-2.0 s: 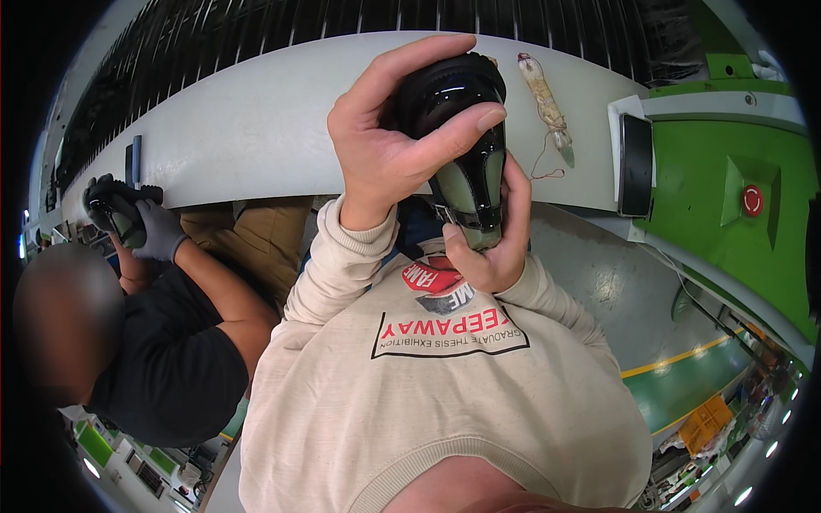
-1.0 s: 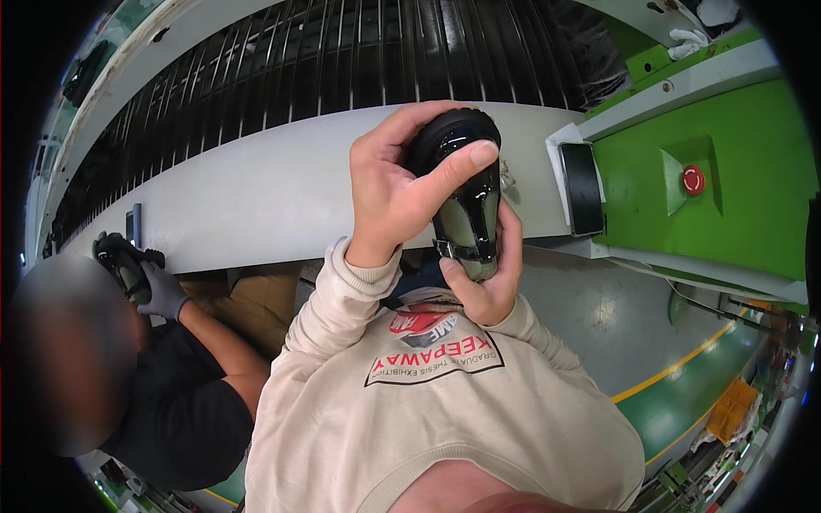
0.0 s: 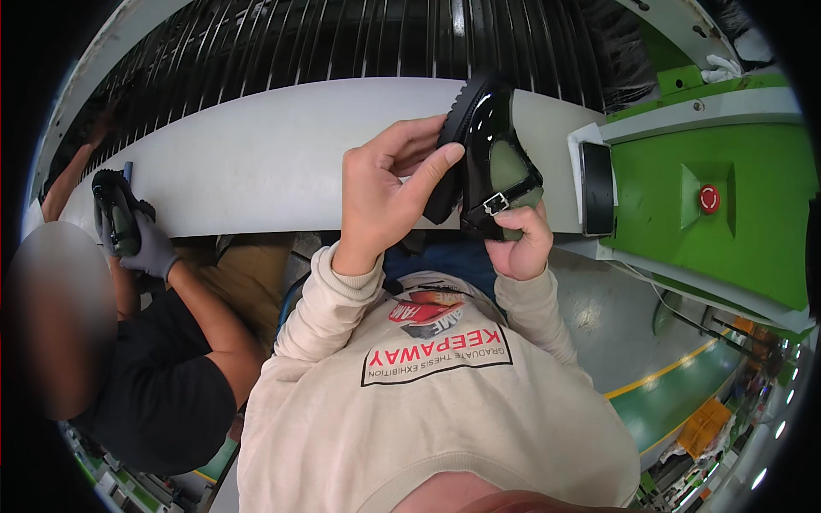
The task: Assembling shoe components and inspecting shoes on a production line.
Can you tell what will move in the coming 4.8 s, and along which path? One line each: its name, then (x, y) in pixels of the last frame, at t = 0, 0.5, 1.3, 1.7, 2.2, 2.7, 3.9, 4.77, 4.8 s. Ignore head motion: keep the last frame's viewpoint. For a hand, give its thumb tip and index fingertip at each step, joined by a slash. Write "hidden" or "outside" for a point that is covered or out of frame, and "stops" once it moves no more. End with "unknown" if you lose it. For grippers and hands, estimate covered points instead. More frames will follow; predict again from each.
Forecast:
black patent buckle shoe with sole on a green last: (485, 160) (468, 151) (449, 162) (450, 151) (388, 239) (383, 262) (461, 175) (431, 158) (433, 155)
left hand: (455, 153)/(446, 122) (432, 145)/(422, 117) (399, 133)/(404, 124) (399, 139)/(402, 127) (344, 185)/(357, 172) (321, 200)/(375, 206) (456, 233)/(389, 117) (442, 207)/(401, 144) (442, 206)/(400, 144)
right hand: (507, 215)/(497, 163) (490, 208)/(482, 151) (471, 219)/(473, 139) (469, 220)/(485, 132) (437, 215)/(445, 179) (406, 210)/(410, 213) (457, 205)/(457, 143) (479, 104)/(395, 96) (479, 100)/(398, 96)

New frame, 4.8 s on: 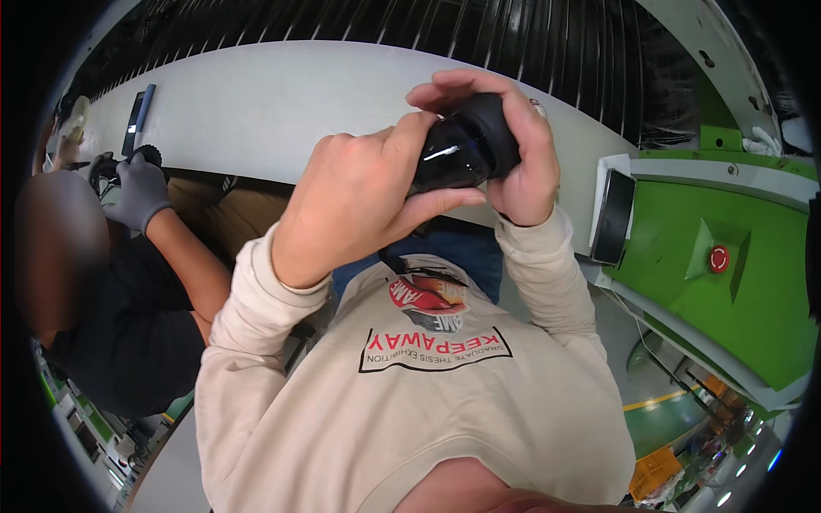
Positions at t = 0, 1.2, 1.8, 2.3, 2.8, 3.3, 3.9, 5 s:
black patent buckle shoe with sole on a green last: (462, 145) (502, 142) (472, 169) (457, 117) (463, 116) (477, 144) (412, 185) (414, 189)
left hand: (459, 200)/(430, 126) (488, 202)/(447, 135) (477, 220)/(442, 149) (475, 127)/(421, 121) (484, 145)/(448, 85) (494, 189)/(443, 123) (360, 192)/(411, 160) (415, 233)/(398, 146)
right hand: (526, 100)/(440, 75) (543, 103)/(475, 93) (507, 138)/(458, 119) (500, 19)/(430, 49) (472, 54)/(440, 52) (499, 87)/(490, 101) (447, 203)/(451, 163) (433, 219)/(406, 197)

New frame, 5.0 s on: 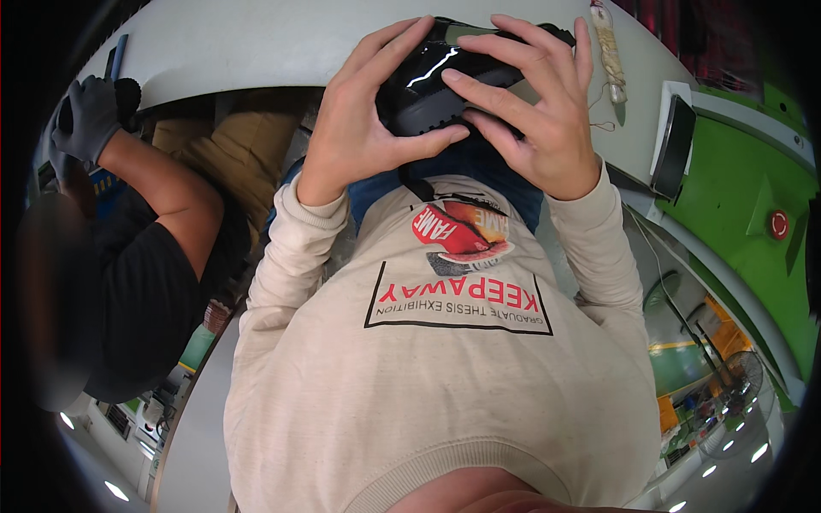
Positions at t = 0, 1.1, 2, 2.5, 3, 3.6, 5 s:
black patent buckle shoe with sole on a green last: (455, 74) (474, 80) (480, 20) (497, 32) (501, 34) (499, 46) (491, 43)
left hand: (455, 130)/(435, 22) (489, 111)/(454, 12) (460, 53)/outside (469, 60)/outside (470, 63)/outside (473, 76)/(443, 8) (478, 86)/outside
right hand: (477, 114)/(446, 82) (497, 110)/(514, 46) (499, 92)/outside (497, 79)/(565, 1) (494, 96)/(595, 22) (501, 96)/(563, 16) (518, 94)/(568, 20)

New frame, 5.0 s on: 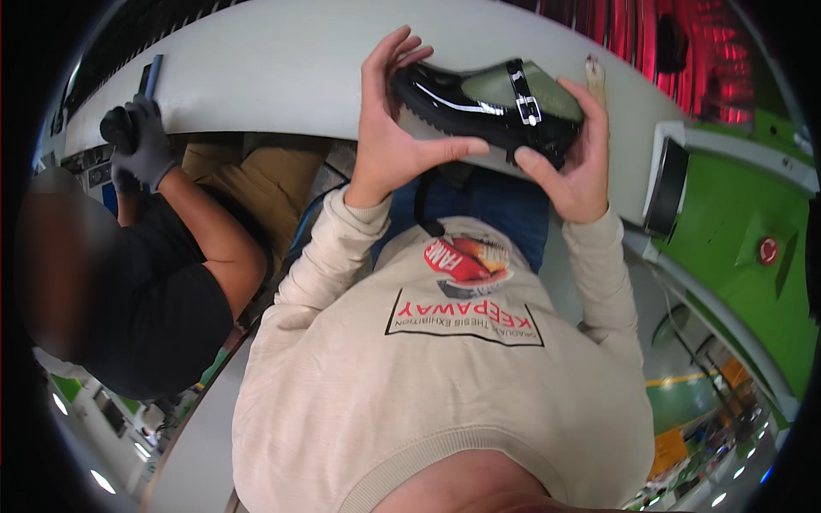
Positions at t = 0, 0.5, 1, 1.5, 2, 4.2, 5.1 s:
black patent buckle shoe with sole on a green last: (494, 109) (488, 96) (541, 92) hidden hidden hidden hidden
left hand: (482, 149)/(407, 31) (494, 56)/(477, 1) outside (602, 7)/outside (583, 50)/(587, 37) (587, 52)/(591, 44) (610, 93)/(610, 85)
right hand: (517, 155)/(563, 81) (490, 162)/(543, 91) (552, 154)/(584, 90) unknown

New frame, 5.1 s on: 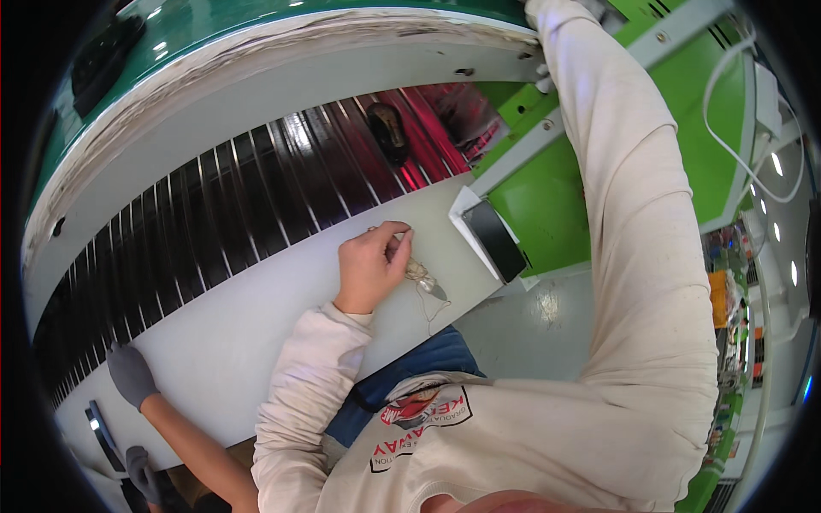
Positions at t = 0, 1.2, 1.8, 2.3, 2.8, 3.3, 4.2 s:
black rubber sole: hidden (386, 242) (380, 296) (392, 301) (417, 325) (386, 316) (400, 322)
left hand: (408, 235)/(404, 229) (297, 235)/(316, 194) (373, 310)/(362, 285) (382, 292)/(368, 270) (392, 290)/(382, 265) (359, 158)/(350, 148) (397, 280)/(387, 261)
right hand: outside (402, 187)/(423, 76) (401, 296)/(385, 270) (408, 287)/(399, 253) (430, 275)/(418, 266) (468, 376)/(473, 360) (385, 311)/(379, 259)

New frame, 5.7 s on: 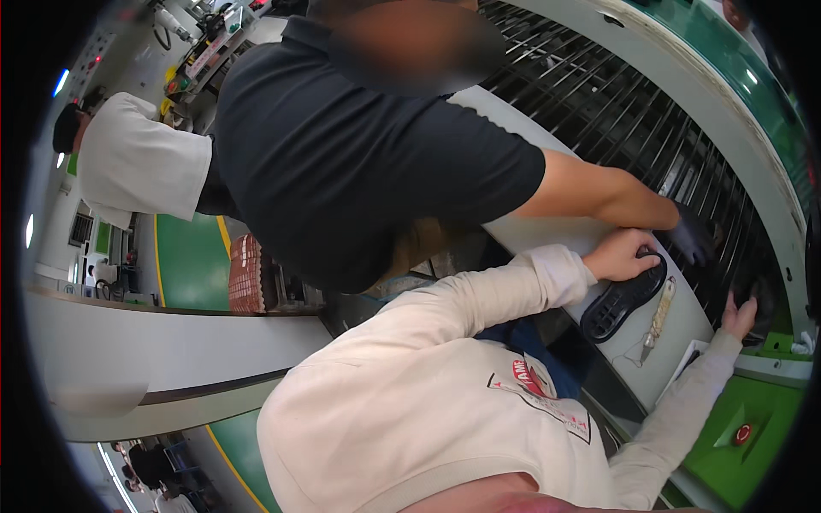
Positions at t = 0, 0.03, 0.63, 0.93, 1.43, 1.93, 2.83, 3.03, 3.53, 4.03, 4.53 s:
black rubber sole: (623, 295) (627, 297) (629, 307) (630, 313) (631, 326) (621, 291) (641, 279) (645, 289) (642, 277) (654, 296) (654, 288)
black patent shoe upper on a green last: (757, 301) (761, 312) (664, 319) (700, 289) (690, 288) (696, 300) (699, 300) (699, 302) (700, 307) (645, 349) (627, 341)
left hand: (663, 266)/(660, 256) (659, 264)/(655, 253) (674, 308)/(692, 267) (675, 297)/(698, 265) (682, 253)/(690, 244) (647, 248)/(651, 242) (647, 257)/(651, 246) (683, 234)/(684, 223) (662, 212)/(668, 216) (669, 295)/(691, 263) (656, 336)/(684, 280)
right hand: (761, 294)/(758, 287) (759, 291)/(752, 281) (737, 418)/(719, 358) unknown

